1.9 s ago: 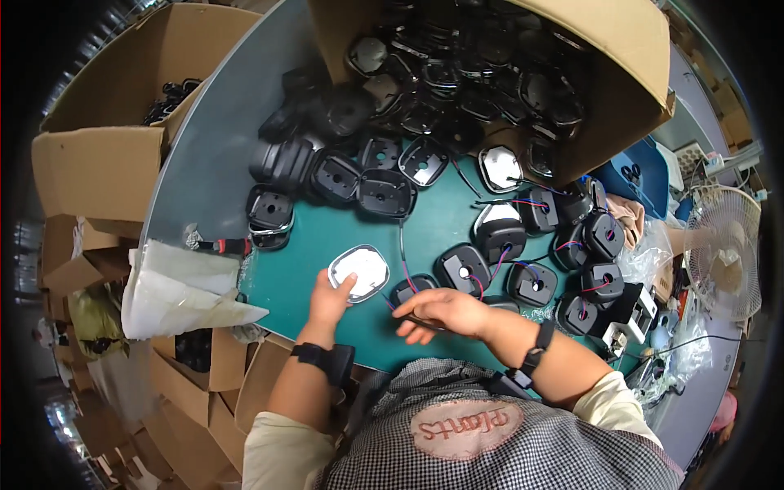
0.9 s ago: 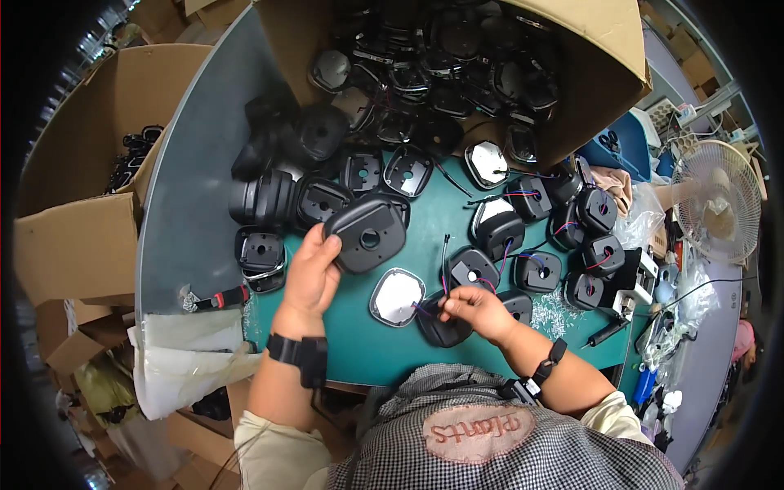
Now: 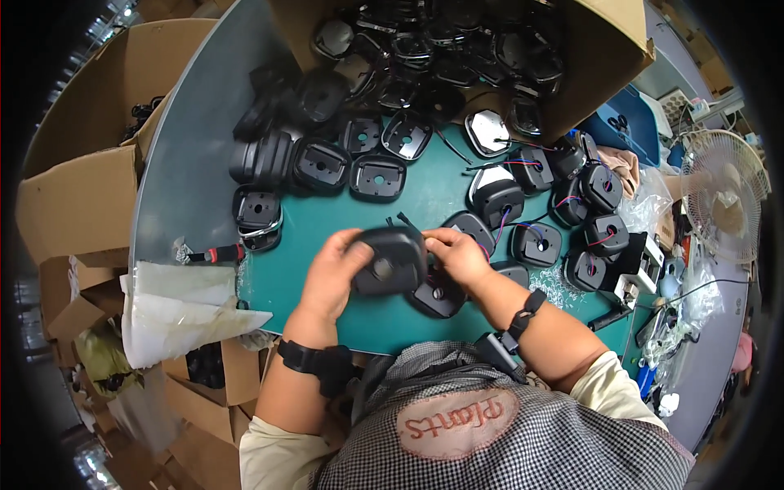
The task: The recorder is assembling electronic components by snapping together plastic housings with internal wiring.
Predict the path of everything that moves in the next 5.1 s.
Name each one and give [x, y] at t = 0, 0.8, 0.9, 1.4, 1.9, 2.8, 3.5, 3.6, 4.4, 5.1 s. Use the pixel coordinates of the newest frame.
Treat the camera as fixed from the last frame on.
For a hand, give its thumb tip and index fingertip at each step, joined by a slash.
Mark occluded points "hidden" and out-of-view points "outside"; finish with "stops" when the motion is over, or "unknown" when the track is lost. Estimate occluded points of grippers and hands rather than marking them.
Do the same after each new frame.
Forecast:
white lamp face with chrome rim and wires: [383, 252] [383, 252] [383, 252] [383, 252] [383, 252] [388, 256] [411, 235] [425, 236] [659, 294] [601, 298]
black plastic housing: [388, 260] [406, 267] [406, 269] [380, 282] [371, 282] [375, 277] [406, 279] [416, 280] [605, 308] [571, 315]
left hand: [368, 245]/[368, 233] [377, 259]/[390, 253] [380, 266]/[382, 254] [361, 285]/[358, 272] [347, 288]/[354, 278] [359, 277]/[355, 272] [408, 322]/[357, 244] [414, 320]/[363, 243] [585, 346]/[544, 244] [542, 335]/[503, 272]
right hand: [425, 240]/[419, 239] [437, 237]/[428, 230] [435, 242]/[435, 220] [423, 329]/[402, 328] [407, 262]/[407, 240] [407, 260]/[415, 243] [480, 212]/[425, 216] [489, 214]/[432, 215] [632, 271]/[587, 240] [557, 328]/[557, 269]

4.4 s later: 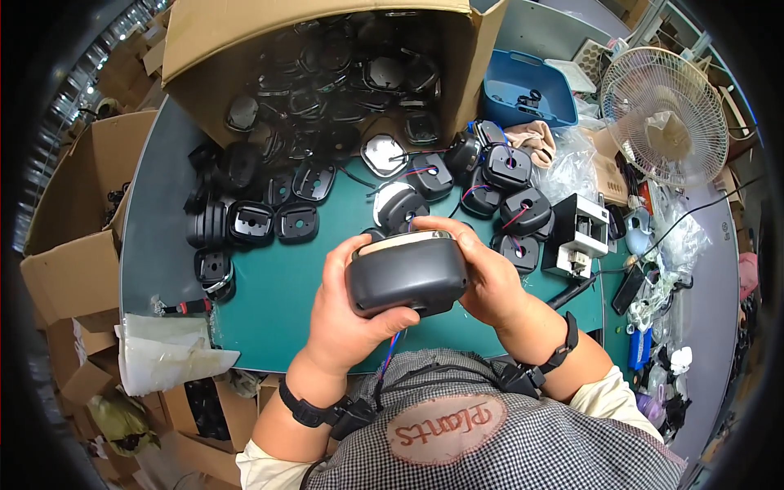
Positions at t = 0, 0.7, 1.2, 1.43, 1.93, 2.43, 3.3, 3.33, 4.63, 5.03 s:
white lamp face with chrome rim and wires: [402, 241] [405, 268] hidden hidden hidden hidden hidden hidden hidden hidden
black plastic housing: [407, 277] [410, 295] [318, 274] [332, 269] stops
white lamp face with chrome rim and wires: [383, 154] [383, 154] [383, 154] [383, 154] [392, 163] [351, 131] [409, 340] [394, 344] [451, 342] [451, 341]
black plastic housing: [296, 223] [296, 223] [296, 223] [296, 223] [296, 223] [296, 223] [296, 223] [296, 223] [332, 282] [444, 336]
left hand: [418, 320]/[366, 238] [406, 322]/[367, 274] [316, 276]/[302, 272] [328, 273]/[307, 256] [388, 155]/[373, 167] [355, 133]/[348, 127] [401, 323]/[403, 315] [397, 318]/[397, 310] [285, 285]/[297, 267] [424, 327]/[430, 319]
right hand: [467, 233]/[418, 221] [421, 312]/[420, 258] [406, 266]/[403, 249] [408, 260]/[408, 244] [448, 279]/[451, 264] [450, 285]/[452, 269] [437, 322]/[422, 317] [439, 320]/[415, 308] [468, 350]/[456, 346] [463, 342]/[456, 339]

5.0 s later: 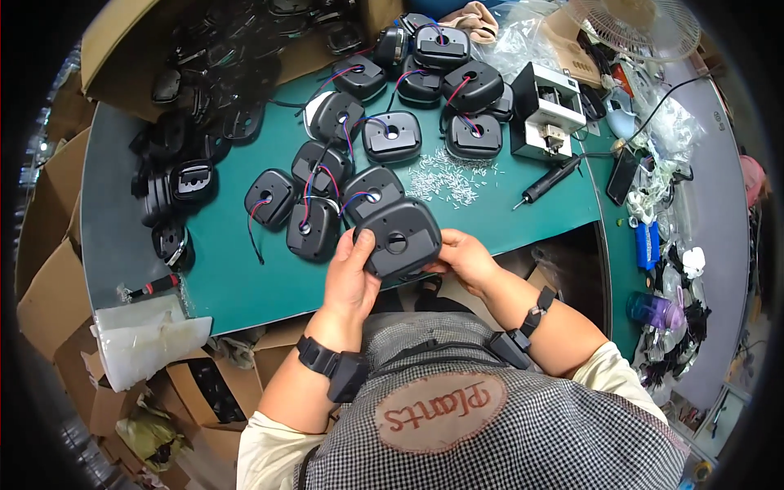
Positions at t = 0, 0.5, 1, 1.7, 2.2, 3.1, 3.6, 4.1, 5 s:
white lamp face with chrome rim and wires: [404, 240] [405, 240] [406, 239] [415, 225] [441, 199] [424, 263] hidden hidden hidden
black plastic housing: [398, 239] [410, 253] [415, 267] [412, 260] [425, 239] [428, 290] [380, 242] [233, 176] [233, 181]
left hand: [366, 230]/[377, 222] [379, 243]/[394, 237] [402, 257]/[400, 248] [388, 256]/[389, 240] [422, 263]/[379, 210] [454, 347]/[371, 250] [379, 278]/[344, 225] [225, 175]/[213, 185] [336, 112]/[331, 118]
right hand: [427, 245]/[419, 244] [429, 250]/[420, 252] [430, 275]/[424, 261] [445, 220]/[428, 224] [491, 203]/[430, 208] [449, 343]/[445, 219] [386, 267]/[397, 197] [349, 159]/[352, 142] [350, 131]/[359, 96]

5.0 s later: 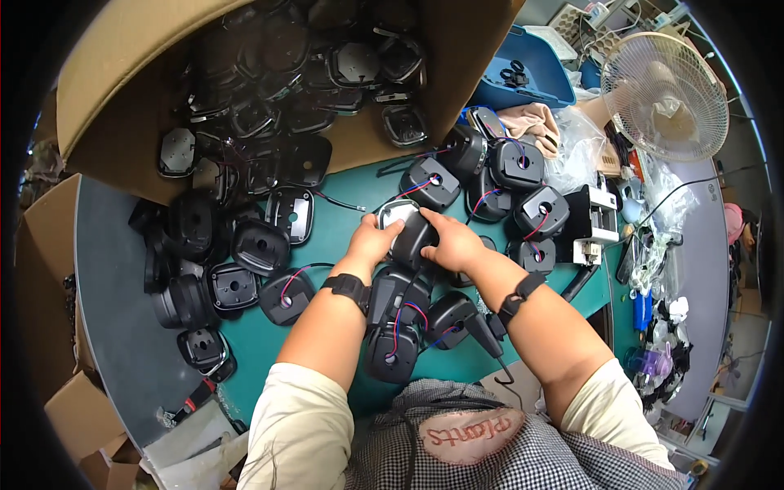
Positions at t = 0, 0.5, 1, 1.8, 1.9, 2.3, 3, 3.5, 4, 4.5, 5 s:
white lamp face with chrome rim and wires: [394, 219] [390, 230] [512, 344] [559, 356] [540, 366] [463, 468] outside outside outside outside outside
black plastic housing: [415, 239] [431, 268] [545, 363] [586, 370] [570, 385] [518, 488] outside outside outside outside outside
left hand: [401, 221]/[387, 221] [382, 241]/[381, 223] [510, 336]/[501, 303] [553, 379]/[544, 344] [533, 403]/[520, 372] outside/[438, 485] outside outside outside outside [490, 488]/[414, 487]
right hand: [424, 252]/[428, 208] [441, 284]/[444, 222] [555, 364]/[540, 303] [596, 350]/[588, 309] [573, 354]/[564, 310] [516, 434]/[483, 393] outside outside/[405, 483] outside outside outside/[462, 449]

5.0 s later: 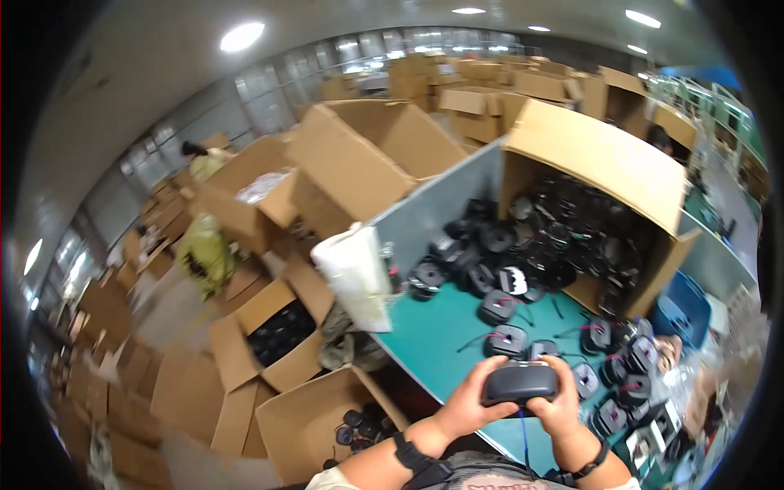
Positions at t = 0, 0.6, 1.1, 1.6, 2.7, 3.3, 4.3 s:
black plastic housing: [521, 385] [486, 343] [431, 332] [468, 339] [460, 338] stops
left hand: [518, 411]/[502, 358] [487, 358]/[475, 331] [433, 327]/[425, 335] [471, 336]/[455, 336] [360, 435]/[359, 433] [314, 426]/[315, 423] [306, 430]/[303, 428]
right hand: [526, 405]/[545, 358] [506, 353]/[515, 326] [514, 346]/[515, 334] [520, 346]/[524, 339] [489, 396]/[484, 386] [468, 379]/[466, 368] [425, 377]/[421, 364]

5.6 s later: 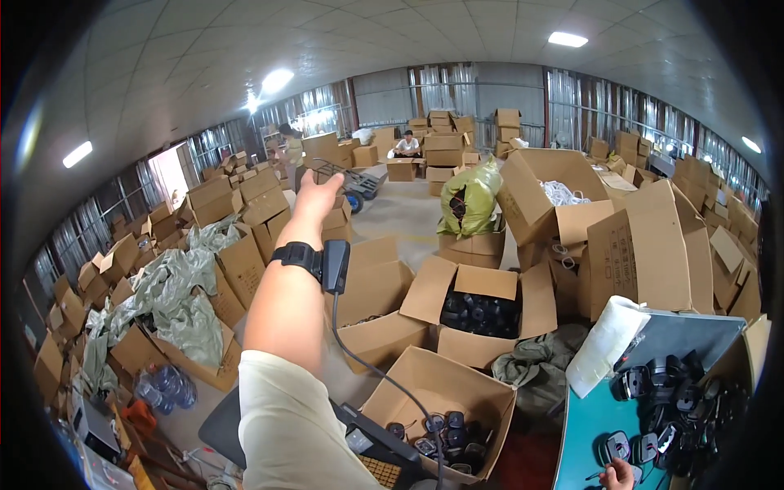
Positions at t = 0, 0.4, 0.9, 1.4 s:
left hand: [343, 174]/[312, 172] [370, 192]/[344, 183] [404, 231]/[392, 216] [414, 352]/[417, 345]

